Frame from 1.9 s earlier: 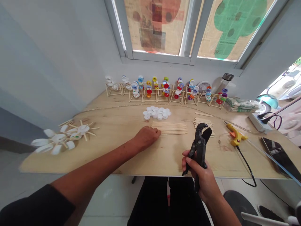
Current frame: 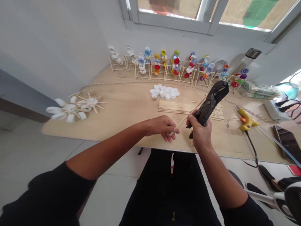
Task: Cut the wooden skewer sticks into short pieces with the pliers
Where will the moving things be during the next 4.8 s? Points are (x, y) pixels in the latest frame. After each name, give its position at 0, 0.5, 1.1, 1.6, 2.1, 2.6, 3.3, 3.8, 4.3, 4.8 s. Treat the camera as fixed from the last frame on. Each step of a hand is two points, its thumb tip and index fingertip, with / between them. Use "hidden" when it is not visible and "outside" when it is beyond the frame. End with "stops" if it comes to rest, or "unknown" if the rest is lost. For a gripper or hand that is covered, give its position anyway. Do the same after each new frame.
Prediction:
black cutting pliers: (208, 106) (209, 105) (211, 104) (210, 108) (209, 123) (199, 126) (197, 124) stops
long wooden skewer: (188, 116) (188, 116) (189, 115) (188, 117) (186, 104) (195, 106) (192, 112) stops
left hand: (182, 131)/(179, 137) (181, 131)/(179, 136) (182, 131)/(180, 136) (182, 131)/(178, 137) (174, 122)/(171, 129) (178, 122)/(172, 131) (179, 122)/(171, 130) (179, 121)/(169, 130) (178, 121)/(170, 130) (176, 120)/(169, 130)
right hand: (190, 115)/(191, 116) (191, 115)/(191, 116) (192, 115)/(192, 116) (192, 115)/(192, 116) (201, 135)/(198, 129) (195, 136)/(193, 130) (193, 135)/(190, 131) stops

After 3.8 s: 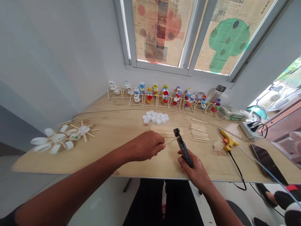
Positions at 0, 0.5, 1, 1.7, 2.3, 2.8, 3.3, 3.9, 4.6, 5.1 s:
black cutting pliers: (183, 147) (183, 147) (183, 147) (183, 147) (181, 148) (182, 145) (180, 143) stops
long wooden skewer: (177, 138) (177, 139) (177, 138) (177, 138) (175, 139) (176, 136) (175, 134) (175, 133) (182, 129) (183, 131)
left hand: (166, 146)/(158, 155) (166, 146)/(159, 155) (164, 146)/(158, 155) (163, 146)/(156, 154) (162, 146)/(155, 153) (163, 144)/(155, 151) (162, 142)/(155, 148) (165, 140)/(159, 146) (174, 135)/(172, 136) (173, 135)/(172, 135)
right hand: (180, 158)/(178, 156) (180, 158)/(178, 156) (180, 158)/(178, 156) (179, 157)/(177, 156) (179, 157)/(178, 159) (179, 155)/(181, 160) (177, 152)/(180, 159) (177, 151)/(180, 158) (177, 150)/(179, 156) (176, 154)/(177, 157)

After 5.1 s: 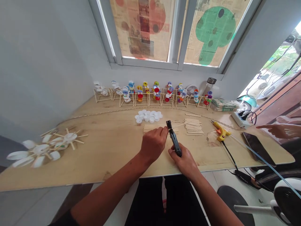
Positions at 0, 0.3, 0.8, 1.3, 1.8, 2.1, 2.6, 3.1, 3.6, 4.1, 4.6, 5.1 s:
black cutting pliers: (174, 138) (174, 138) (173, 139) (173, 140) (172, 142) (172, 141) (173, 142) (174, 144) (175, 144) (175, 144) (174, 142) (172, 141)
left hand: (165, 132)/(165, 132) (166, 133)/(165, 131) (165, 133)/(165, 131) (164, 135)/(165, 135) (163, 135)/(164, 135) (162, 134)/(163, 137) (166, 136)/(165, 137) (166, 139)/(167, 137) (166, 139)/(169, 137) (167, 139)/(170, 137) (167, 137)/(169, 135) (165, 137)/(166, 135)
right hand: (170, 151)/(172, 153) (171, 151)/(172, 152) (168, 154)/(169, 154) (169, 154)/(170, 153) (168, 155)/(168, 154) (168, 155)/(168, 154) (170, 156)/(170, 154) (173, 158)/(173, 155) (174, 157)/(173, 155) (174, 155)/(175, 155) (173, 152)/(178, 156) (172, 151)/(175, 154)

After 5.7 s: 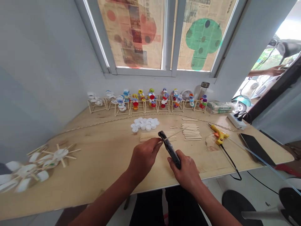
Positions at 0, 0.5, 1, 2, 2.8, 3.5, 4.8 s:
black cutting pliers: (170, 149) (169, 148) (169, 149) (166, 149) (163, 148) (162, 148) (188, 145)
long wooden skewer: (173, 135) (171, 135) (170, 136) (167, 136) (166, 133) hidden (168, 129)
left hand: (161, 144)/(162, 144) (161, 143)/(157, 153) (160, 146)/(161, 146) (156, 145)/(156, 151) (154, 146)/(156, 143) (151, 146)/(154, 144) (164, 135)/(163, 137)
right hand: (170, 159)/(174, 164) (170, 159)/(173, 162) (169, 160)/(173, 161) (167, 160)/(170, 160) (165, 157)/(169, 161) (164, 158)/(169, 162) (182, 151)/(182, 155)

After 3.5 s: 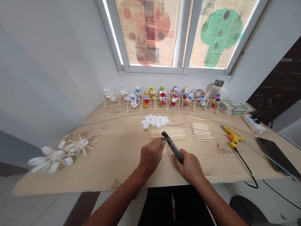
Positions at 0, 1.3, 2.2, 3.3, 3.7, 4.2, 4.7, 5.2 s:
black cutting pliers: (173, 147) (200, 146) (183, 150) (200, 158) (208, 160) (204, 159) (205, 159) (211, 163)
short wooden skewer pieces: hidden (173, 130) (165, 150) (175, 160) (161, 148) stops
left hand: (163, 144)/(165, 142) (174, 134)/(173, 135) (166, 141)/(167, 142) (180, 158)/(179, 160) (165, 151)/(166, 153) (165, 149)/(165, 153) (166, 150)/(165, 156) (166, 151)/(163, 158)
right hand: (174, 156)/(179, 161) (194, 151)/(193, 155) (176, 160)/(176, 159) (185, 168)/(185, 166) (195, 169)/(193, 162) (192, 168)/(190, 162) (192, 168)/(191, 161) (198, 169)/(195, 163)

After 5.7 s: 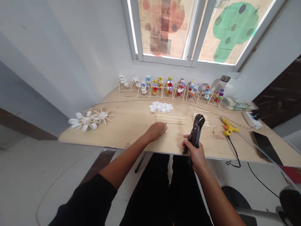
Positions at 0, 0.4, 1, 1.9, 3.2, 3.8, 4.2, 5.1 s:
black cutting pliers: (195, 134) (195, 136) (183, 129) (199, 124) (216, 129) (218, 129) (216, 131) (210, 130)
short wooden skewer pieces: (166, 127) (165, 130) (168, 154) (180, 137) (185, 113) hidden hidden hidden
left hand: (167, 129)/(166, 132) (169, 133)/(168, 137) (174, 158)/(172, 167) (181, 138)/(178, 145) (185, 113)/(183, 118) (193, 118)/(191, 124) (183, 110)/(182, 112) (174, 113)/(175, 115)
right hand: (185, 140)/(185, 137) (185, 142)/(185, 138) (173, 142)/(174, 136) (187, 129)/(189, 126) (202, 128)/(204, 127) (203, 129)/(205, 127) (202, 130)/(204, 128) (197, 130)/(198, 129)

